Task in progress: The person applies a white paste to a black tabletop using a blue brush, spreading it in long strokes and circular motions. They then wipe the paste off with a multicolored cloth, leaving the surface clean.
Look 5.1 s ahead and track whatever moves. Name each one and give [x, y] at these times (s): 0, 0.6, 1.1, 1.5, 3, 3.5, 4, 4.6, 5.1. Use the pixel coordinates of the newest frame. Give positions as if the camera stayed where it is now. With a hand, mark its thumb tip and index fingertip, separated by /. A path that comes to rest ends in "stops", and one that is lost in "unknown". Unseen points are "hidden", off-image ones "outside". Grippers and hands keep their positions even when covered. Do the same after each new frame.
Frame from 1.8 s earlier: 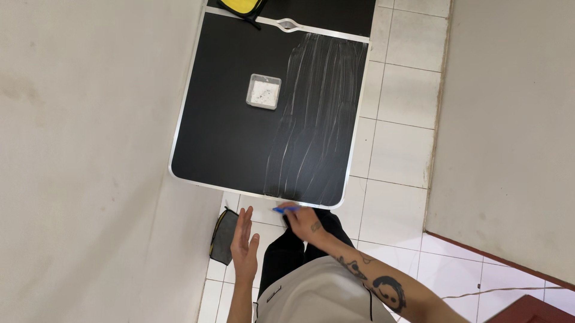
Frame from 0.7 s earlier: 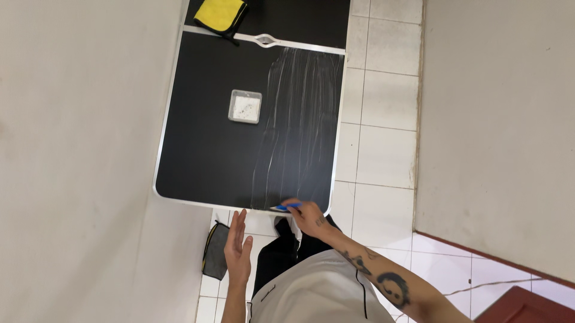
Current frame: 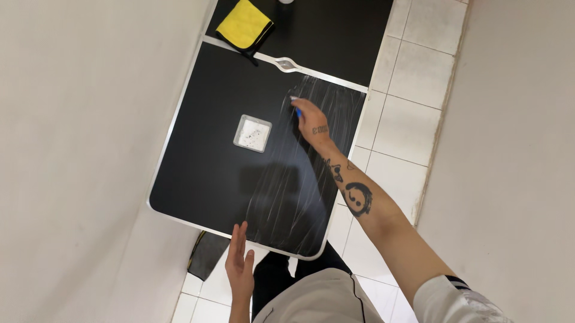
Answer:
blue brush with white bristles: [296, 108] [300, 216] [326, 82] [298, 178] [307, 251] [331, 153] [316, 256] [329, 164] [323, 185]
left hand: [252, 251]/[237, 226] [277, 220]/[262, 197] [278, 230]/[262, 205] [267, 231]/[250, 208] [253, 269]/[245, 240] [247, 274]/[239, 244] [259, 265]/[253, 237] [258, 252]/[252, 224] [281, 214]/[269, 189]
right hand: [300, 113]/[294, 106] [306, 212]/[300, 209] [326, 83]/[321, 79] [309, 192]/[296, 187] [312, 251]/[308, 249] [334, 158]/[329, 152] [323, 261]/[315, 253] [335, 165]/[330, 160] [328, 192]/[320, 184]

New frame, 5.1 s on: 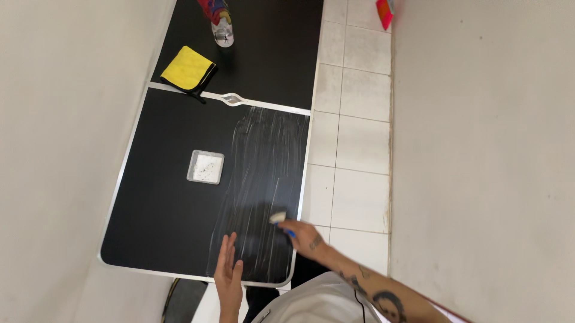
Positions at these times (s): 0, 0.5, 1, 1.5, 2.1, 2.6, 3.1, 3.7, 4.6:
blue brush with white bristles: [283, 224] [296, 146] [263, 117] [255, 139] [265, 124] [279, 176] [303, 136] [308, 130] [317, 103]
left hand: [240, 263]/[226, 237] [260, 242]/[242, 217] [249, 256]/[227, 237] [237, 270]/[220, 246] [238, 263]/[219, 243] [240, 259]/[222, 245] [249, 273]/[228, 257] [262, 124]/[254, 116] [261, 103]/[261, 104]
right hand: [289, 231]/[280, 225] [299, 144]/[294, 141] [267, 122]/[258, 117] [258, 133]/[254, 132] [270, 131]/[261, 126] [284, 171]/[279, 170] [308, 143]/[298, 136] [312, 128]/[307, 128] [320, 106]/[313, 104]

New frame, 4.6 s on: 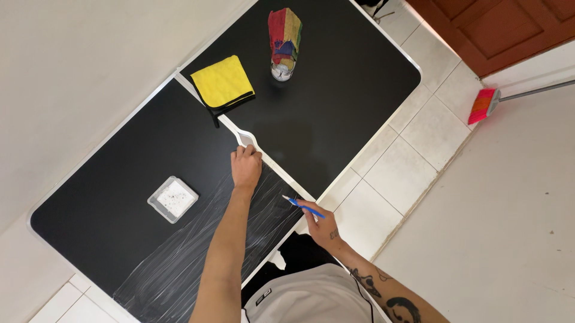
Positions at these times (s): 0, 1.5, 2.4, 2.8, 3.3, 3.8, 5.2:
blue brush with white bristles: [302, 205] [307, 189] [250, 168] [298, 209] [269, 186] [275, 189] [279, 238]
left hand: [259, 157]/[260, 156] [244, 147]/[244, 144] [204, 294]/[201, 286] [210, 293]/[207, 282] [234, 266]/[228, 255] [244, 261]/[237, 250] [206, 307]/[196, 295]
right hand: [304, 211]/[298, 203] [309, 191]/[304, 185] [261, 172]/[248, 169] [305, 210]/[296, 209] [263, 179]/[261, 180] [289, 189]/[273, 191] [280, 234]/[276, 233]

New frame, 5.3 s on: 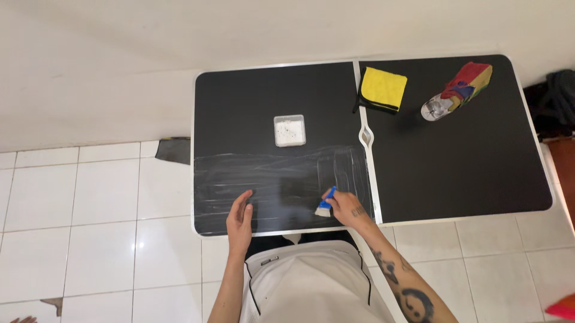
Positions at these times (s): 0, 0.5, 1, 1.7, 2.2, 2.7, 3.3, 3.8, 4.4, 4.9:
blue brush with white bristles: [326, 203] [306, 169] [306, 214] [283, 186] [264, 198] [257, 177] [235, 188] [230, 187] [208, 176] [204, 210]
left hand: [250, 206]/[249, 193] [233, 209]/[232, 196] [224, 209]/[224, 195] [227, 204]/[228, 190] [233, 203]/[230, 187] [224, 205]/[215, 186] [198, 209]/[189, 191] [182, 210]/[172, 192] [177, 209]/[169, 191] [171, 211]/[164, 194]
right hand: [329, 198]/[325, 196] [311, 174]/[302, 167] [309, 211]/[304, 210] [290, 193]/[280, 186] [267, 194]/[263, 191] [263, 185]/[254, 179] [236, 183]/[234, 182] [236, 195]/[227, 190] [210, 173]/[208, 171] [209, 215]/[202, 212]

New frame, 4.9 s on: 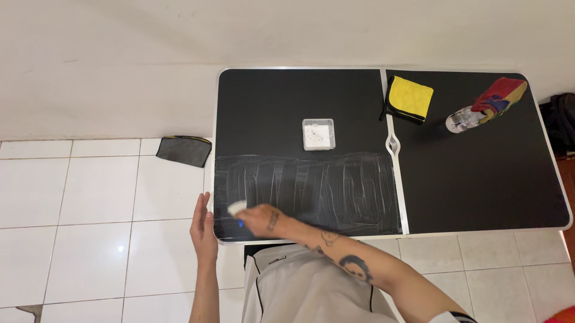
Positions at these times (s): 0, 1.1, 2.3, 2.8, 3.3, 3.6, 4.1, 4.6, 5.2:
blue brush with white bristles: [239, 214] [225, 229] [299, 200] [312, 212] [352, 212] [342, 185] [342, 214] [391, 205] [393, 185]
left hand: [210, 213]/[202, 195] [197, 216]/[192, 197] [242, 207]/[237, 187] [250, 204]/[246, 184] [255, 199]/[251, 180] [262, 199]/[259, 179] [265, 197]/[261, 177] [268, 197]/[263, 177] [271, 195]/[266, 175]
right hand: [244, 220]/[236, 216] [231, 231]/[223, 226] [304, 200]/[302, 197] [316, 211]/[315, 205] [351, 213]/[352, 208] [345, 187]/[345, 183] [348, 213]/[348, 209] [394, 201]/[397, 202] [397, 185]/[397, 184]

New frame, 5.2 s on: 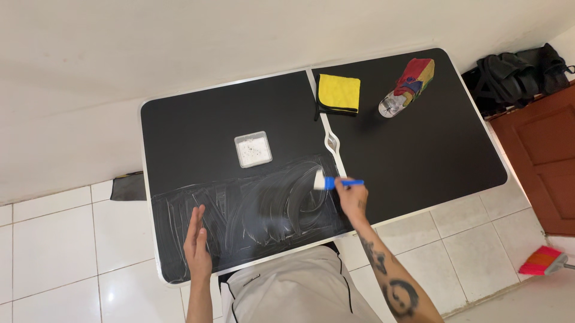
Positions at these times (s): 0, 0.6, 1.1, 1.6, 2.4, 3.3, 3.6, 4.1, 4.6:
blue brush with white bristles: [333, 182] [316, 175] [333, 163] [333, 195] [352, 205] [331, 222] [349, 215] [335, 217] [305, 227]
left hand: [203, 229]/[195, 208] [201, 228]/[194, 209] [199, 228]/[191, 209] [201, 226]/[193, 207] [221, 209]/[216, 190] [222, 218]/[219, 199] [219, 219]/[216, 200] [224, 221]/[218, 201] [223, 230]/[217, 209]
right hand: [336, 182]/[338, 180] [321, 175]/[322, 174] [335, 162]/[337, 161] [334, 190]/[335, 188] [353, 203]/[355, 201] [336, 221]/[337, 219] [349, 215]/[352, 215] [337, 213]/[338, 211] [308, 222]/[308, 221]

